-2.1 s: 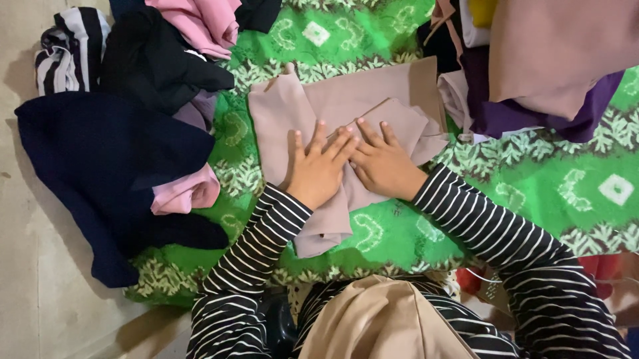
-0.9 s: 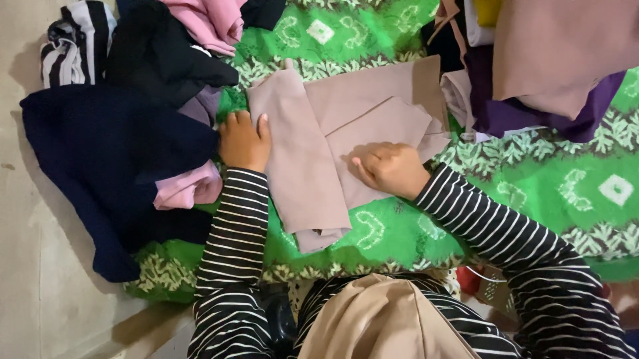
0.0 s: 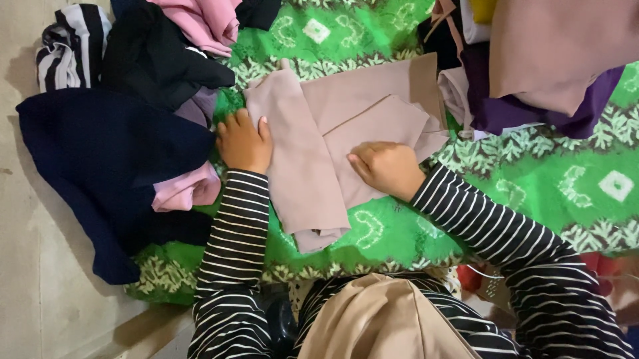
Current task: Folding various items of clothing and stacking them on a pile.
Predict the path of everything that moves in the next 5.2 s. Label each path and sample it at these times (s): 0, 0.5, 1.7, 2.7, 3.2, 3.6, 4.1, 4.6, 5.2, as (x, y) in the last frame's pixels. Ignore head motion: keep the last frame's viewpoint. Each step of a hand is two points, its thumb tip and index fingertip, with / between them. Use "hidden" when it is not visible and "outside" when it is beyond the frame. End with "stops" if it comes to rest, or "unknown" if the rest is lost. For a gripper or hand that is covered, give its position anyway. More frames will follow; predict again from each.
beige-pink garment: (339, 140) (339, 145) (328, 144) (327, 154) (322, 152) (319, 145) (346, 149) stops
left hand: (265, 120)/(245, 116) (295, 134)/(277, 107) (251, 118)/(249, 105) (284, 129)/(272, 108) (278, 136)/(282, 113) (288, 134)/(273, 93) (321, 150)/(323, 131) (306, 141)/(302, 123) (317, 148)/(318, 127)
right hand: (351, 160)/(362, 157) (304, 266)/(302, 237) (287, 237)/(293, 232) (322, 209)/(321, 197) (270, 225)/(283, 218) (311, 217)/(315, 208) (374, 169)/(378, 156) (346, 150)/(359, 113) (344, 150)/(343, 114)

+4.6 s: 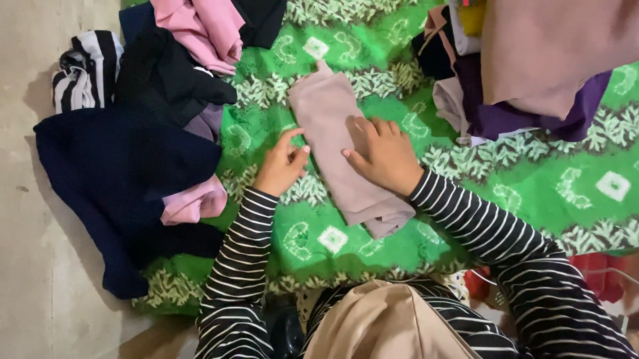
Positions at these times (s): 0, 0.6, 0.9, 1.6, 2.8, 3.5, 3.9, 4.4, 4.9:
beige-pink garment: (346, 153) (348, 154) (353, 165) (344, 155) (355, 30) stops
black garment with white lace trim: (168, 80) (168, 80) (168, 80) (168, 80) (168, 80) (168, 80) (168, 80) (168, 80) (183, 89)
mauve-purple garment: (206, 123) (206, 123) (206, 123) (206, 123) (206, 123) (206, 123) (206, 123) (206, 123) (228, 129)
left hand: (306, 148)/(303, 131) (317, 154)/(318, 134) (319, 157)/(324, 141) (294, 150)/(287, 131) (300, 148)/(292, 130) (331, 169)/(323, 138) (270, 138)/(238, 111) (255, 132)/(224, 108) (266, 131)/(264, 132)
right hand: (345, 155)/(356, 120) (343, 154)/(340, 121) (350, 159)/(344, 114) (347, 143)/(328, 101) (345, 96)/(352, 70) (352, 159)/(360, 124) stops

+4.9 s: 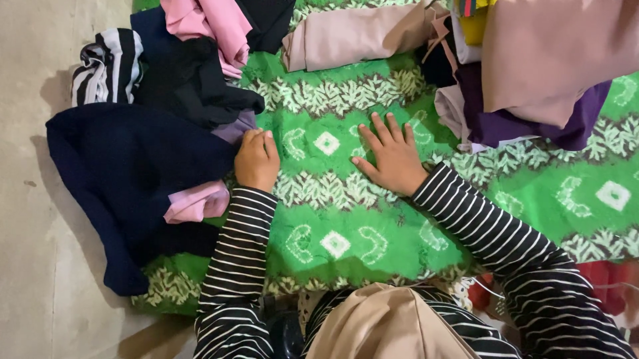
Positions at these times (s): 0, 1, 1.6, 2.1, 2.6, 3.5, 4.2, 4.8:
black garment with white lace trim: (192, 88) (208, 88) (269, 107) (351, 126) (399, 145) (377, 147) (375, 145) (379, 156)
mauve-purple garment: (234, 128) hidden (257, 171) (257, 171) (253, 126) (212, 112) (249, 120) (264, 124)
left hand: (271, 132)/(268, 132) (299, 141)/(287, 119) (348, 183)/(351, 155) (351, 190)/(350, 167) (326, 163)/(319, 140) (218, 125)/(222, 119) (254, 115)/(240, 98) (349, 160)/(339, 150)
right hand: (353, 160)/(362, 127) (353, 159)/(362, 127) (357, 158)/(377, 104) (385, 135)/(386, 113) (418, 98)/(420, 81) (394, 113)/(388, 104) (393, 117)/(384, 108) (422, 174)/(380, 124)

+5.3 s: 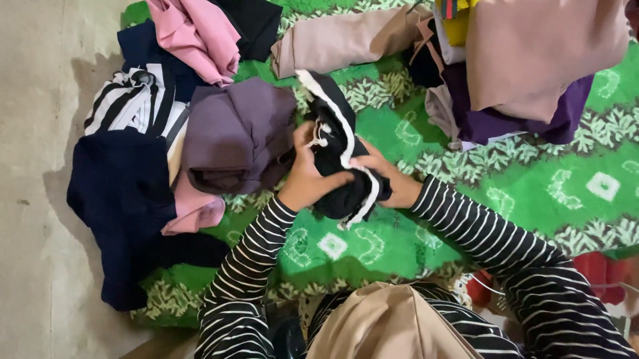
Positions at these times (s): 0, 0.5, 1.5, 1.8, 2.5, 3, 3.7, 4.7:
black garment with white lace trim: (341, 155) (339, 136) (359, 175) (354, 170) (346, 158) (349, 162) (353, 163) (353, 158)
left hand: (350, 178)/(317, 125) (274, 145)/(254, 127) (325, 201)/(319, 147) (304, 159)/(303, 143) (319, 181)/(323, 161) (322, 201)/(324, 192) (306, 154)/(298, 125) (322, 199)/(330, 173)
right hand: (357, 201)/(351, 163) (414, 101)/(405, 102) (375, 137)/(409, 82) (399, 118)/(402, 80) (337, 257)/(319, 216) (363, 220)/(342, 213) (368, 208)/(365, 201) (362, 215)/(344, 193)

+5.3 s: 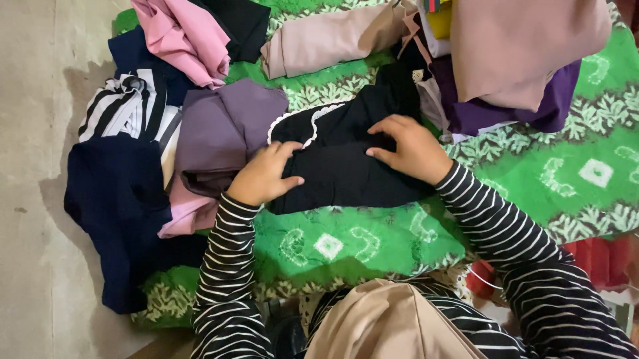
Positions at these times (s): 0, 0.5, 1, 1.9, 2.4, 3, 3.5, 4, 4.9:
black garment with white lace trim: (349, 155) (348, 142) (349, 161) (357, 141) (360, 132) (319, 8) (342, 34) (336, 30) (336, 30)
mauve-purple garment: (227, 137) (227, 137) (227, 137) (227, 137) (227, 137) (227, 137) (227, 137) (227, 137) (240, 130)
left hand: (301, 183)/(302, 147) (305, 192)/(310, 166) (288, 172)/(287, 157) (313, 173)/(316, 136) (310, 168)/(313, 132) (264, 54)/outside (294, 64)/(300, 38) (301, 115)/(292, 95) (235, 134)/(193, 120)
right hand: (366, 159)/(368, 140) (392, 186)/(357, 158) (398, 142)/(383, 124) (371, 180)/(351, 156) (379, 122)/(362, 137) outside (377, 30)/(367, 26) (364, 103)/(380, 76) (352, 147)/(352, 122)

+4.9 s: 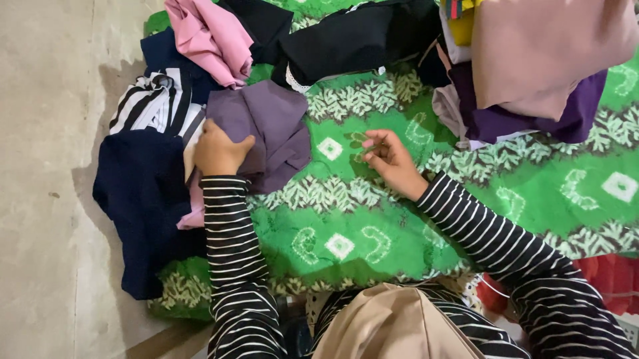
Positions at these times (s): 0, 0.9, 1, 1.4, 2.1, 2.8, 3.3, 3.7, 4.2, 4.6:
mauve-purple garment: (258, 137) (365, 140) (369, 138) (375, 150) (373, 139) (359, 165) (363, 214) (357, 212) (351, 87) (351, 50)
left hand: (253, 138)/(213, 124) (343, 140)/(332, 117) (337, 128)/(341, 121) (370, 165)/(368, 150) (364, 155)/(346, 121) (346, 169)/(344, 128) (355, 212)/(366, 175) (341, 227)/(331, 181) (316, 86)/(310, 63) (315, 41)/(306, 42)
right hand: (367, 156)/(367, 131) (398, 138)/(384, 140) (400, 137)/(386, 140) (376, 141)/(382, 125) (387, 140)/(387, 122) (416, 124)/(402, 104) (383, 202)/(355, 159) (398, 211)/(381, 184) (404, 59)/(402, 44) (394, 29)/(397, 24)

